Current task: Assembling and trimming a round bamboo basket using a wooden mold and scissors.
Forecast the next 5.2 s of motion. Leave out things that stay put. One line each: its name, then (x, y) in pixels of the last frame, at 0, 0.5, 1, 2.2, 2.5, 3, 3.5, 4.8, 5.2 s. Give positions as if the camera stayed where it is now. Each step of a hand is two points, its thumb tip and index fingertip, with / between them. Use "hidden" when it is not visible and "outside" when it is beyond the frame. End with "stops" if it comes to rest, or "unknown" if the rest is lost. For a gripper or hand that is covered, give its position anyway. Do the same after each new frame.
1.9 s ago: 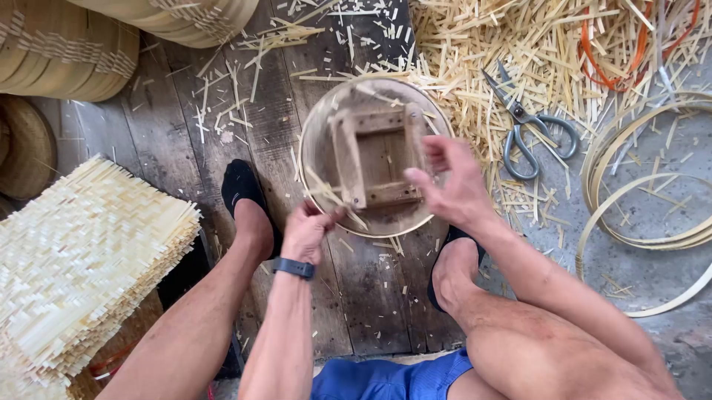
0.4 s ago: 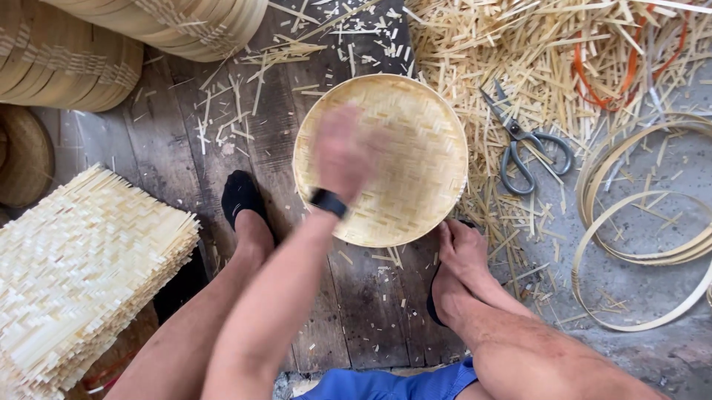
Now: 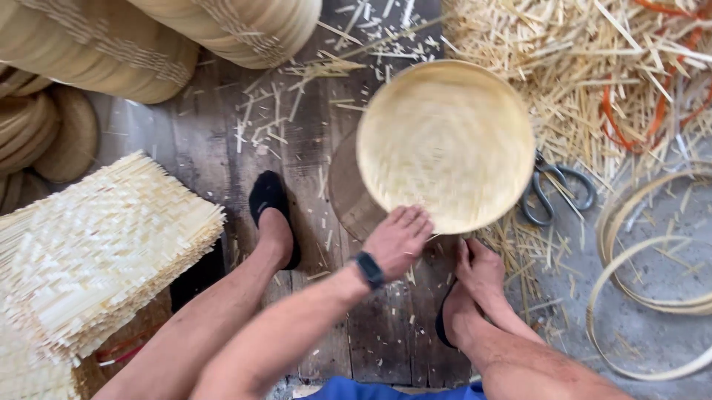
woven bamboo mat: (102, 244) (102, 244) (102, 244) (102, 244) (89, 254) (64, 279) (119, 257) (392, 193) (436, 198)
right hand: (459, 242)/(462, 250) (460, 238)/(465, 245) (462, 235)/(467, 241) (466, 236)/(468, 241) (469, 239)/(471, 243) (466, 244)/(466, 249) (471, 242)/(470, 248) (422, 221)/(442, 185) (392, 235)/(392, 197)

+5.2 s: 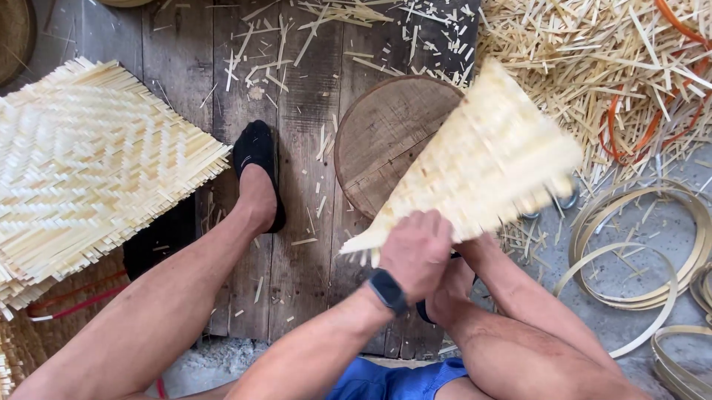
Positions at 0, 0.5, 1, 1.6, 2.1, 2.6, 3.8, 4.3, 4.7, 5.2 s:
woven bamboo mat: (473, 167) (424, 152) (404, 149) (428, 143) stops
thin bamboo hoop: (613, 302) (613, 302) (652, 334) outside (557, 180) (625, 123) (502, 379) (476, 259) (481, 314) (503, 273)
left hand: (429, 227)/(431, 224) (350, 158)/(340, 149) (347, 163)/(324, 142) (484, 148)/(501, 117) (332, 88)/(367, 78) (393, 115)/(357, 76) (400, 196)/(409, 261) (339, 162)/(377, 164) (352, 119)/(377, 144) (349, 115)/(375, 144)
right hand: (411, 198)/(421, 158) (428, 202)/(440, 163) (575, 305)/(599, 310) (589, 274)/(595, 263) outside outside (428, 243)/(446, 242) (621, 134)/(577, 132) (637, 154)/(584, 179) (661, 160)/(603, 176)

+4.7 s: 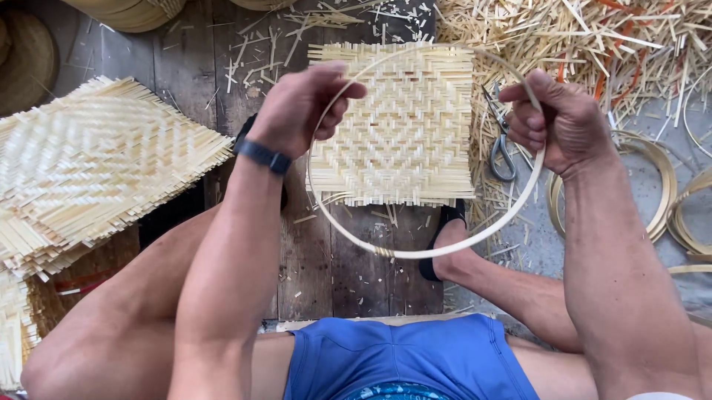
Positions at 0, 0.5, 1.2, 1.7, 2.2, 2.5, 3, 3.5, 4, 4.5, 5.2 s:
woven bamboo mat: (392, 124) (392, 124) (392, 124) (392, 124) (392, 124) (392, 124) (392, 124) (407, 117) (403, 125) (396, 139) (399, 135)
thin bamboo hoop: (426, 150) (440, 134) (395, 108) (400, 121) (402, 124) (407, 129) (405, 133) (405, 131) (401, 132) (395, 142) (399, 135)
left hand: (329, 63)/(350, 85) (327, 67)/(349, 92) (321, 104)/(315, 100) (332, 124)/(325, 116) (334, 128)/(330, 125) (340, 131)/(335, 128) (343, 125)/(335, 123) (418, 48)/(412, 48) (424, 33)/(406, 53) (403, 49)/(396, 65) (330, 83)/(327, 98)
right hand: (541, 71)/(512, 102) (564, 80)/(528, 103) (470, 114)/(475, 94) (469, 122)/(474, 115) (471, 124)/(477, 118) (475, 129)/(481, 124) (475, 134)/(481, 131) (373, 183)/(383, 138) (428, 49)/(431, 56) (452, 70)/(445, 100) (510, 69)/(511, 90)

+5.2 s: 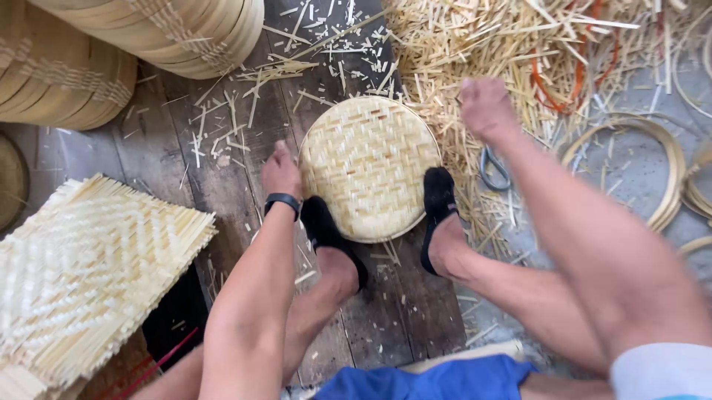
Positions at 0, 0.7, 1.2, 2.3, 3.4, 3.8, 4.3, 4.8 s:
round wooden mold: hidden hidden (384, 183) (370, 182) (376, 182) stops
woven bamboo mat: (369, 169) (366, 179) (379, 182) (368, 184) (373, 186) stops
thin bamboo hoop: (369, 169) (366, 180) (381, 186) (368, 184) (373, 185) stops
gray metal scissors: (494, 159) (494, 159) (494, 159) (493, 195) (450, 151) (459, 153) (451, 151) (453, 155)
left hand: (281, 142)/(284, 152) (280, 175)/(298, 180) (267, 166)/(307, 164) (413, 182)/(390, 142) (410, 210)/(415, 160) (400, 223)/(424, 179) (425, 200)/(385, 166) (413, 218)/(390, 174)
right hand: (465, 80)/(473, 97) (445, 155)/(437, 167) (483, 137)/(449, 147) (480, 208)/(502, 204) (450, 166)/(478, 148) (457, 164)/(483, 152) (457, 168)/(483, 150) (456, 171)/(478, 153)

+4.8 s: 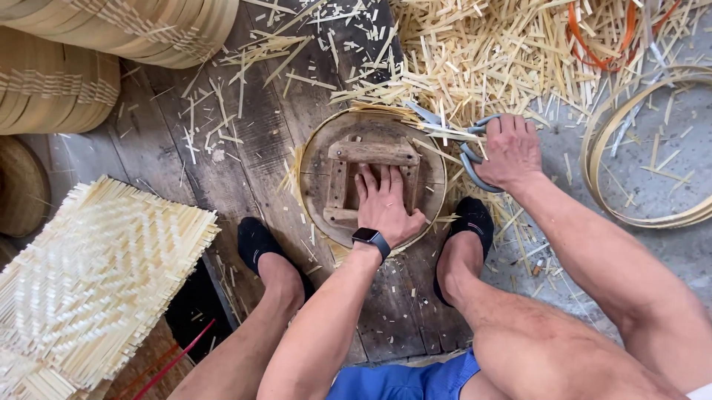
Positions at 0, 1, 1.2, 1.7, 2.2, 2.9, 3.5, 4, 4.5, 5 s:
round wooden mold: (372, 180) (375, 181) (376, 181) (374, 180) (369, 180) (369, 177) (363, 157) (368, 145) (385, 142) (381, 170)
woven bamboo mat: (372, 180) (375, 181) (376, 181) (374, 180) (369, 180) (369, 177) (362, 156) (367, 144) (382, 140) (380, 168)
thin bamboo hoop: (372, 180) (375, 181) (376, 181) (374, 179) (370, 179) (369, 175) (358, 159) (363, 149) (379, 146) (378, 171)
gray metal scissors: (462, 136) (454, 129) (476, 121) (524, 158) (436, 124) (449, 124) (438, 103) (470, 120) (501, 136) (464, 120)
left hand: (415, 213)/(388, 165) (413, 222)/(395, 168) (408, 226)/(398, 170) (409, 220)/(396, 171) (406, 148)/(331, 151) (414, 179)/(357, 138) (409, 195)/(378, 125) (400, 185)/(400, 132) (444, 139)/(374, 126) (435, 165)/(373, 147)
right hand: (466, 154)/(492, 131) (475, 138)/(491, 129) (495, 135)/(510, 132) (507, 164)/(526, 172) (453, 146)/(471, 120) (459, 141)/(485, 122) (443, 120)/(476, 95) unknown

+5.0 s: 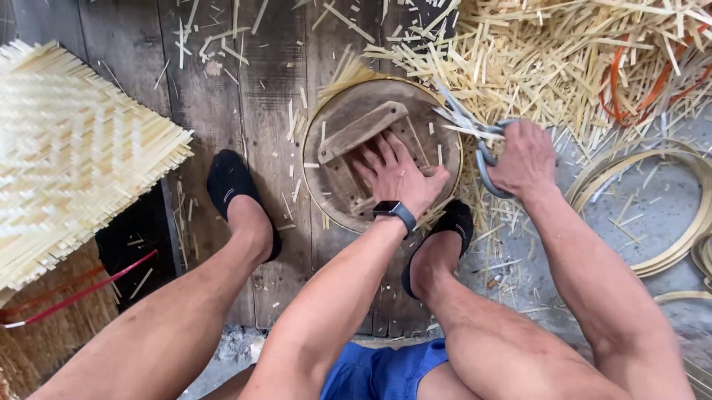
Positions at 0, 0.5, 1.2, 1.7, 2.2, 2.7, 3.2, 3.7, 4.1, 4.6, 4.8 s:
round wooden mold: (382, 156) (380, 154) (381, 153) (383, 156) (380, 159) (376, 163) (385, 168) (385, 168) (374, 163) (380, 150) (385, 141)
woven bamboo mat: (382, 153) (380, 154) (381, 153) (383, 156) (380, 159) (376, 163) (385, 168) (385, 168) (374, 163) (380, 150) (385, 141)
thin bamboo hoop: (382, 156) (380, 154) (382, 152) (384, 155) (382, 159) (379, 162) (383, 172) (382, 166) (372, 163) (380, 149) (385, 140)
gray metal scissors: (481, 133) (492, 131) (487, 134) (490, 128) (500, 126) (527, 122) (545, 119) stops
left hand: (441, 168)/(384, 129) (432, 187)/(392, 129) (414, 206)/(403, 139) (398, 215)/(409, 153) (374, 219)/(406, 169) (370, 220)/(398, 183) (418, 102)/(410, 98) (397, 80)/(388, 77) (298, 139)/(291, 136) (306, 183)/(303, 183) (314, 177)/(309, 179)
right hand: (479, 147)/(508, 131) (491, 155)/(508, 139) (482, 151)/(510, 140) (486, 144)/(513, 136) (490, 145)/(524, 137) (512, 147)/(538, 154) (447, 170)/(453, 171) (447, 172)/(453, 168) (437, 190)/(440, 186) (441, 189)/(445, 184) (450, 180)/(454, 175)

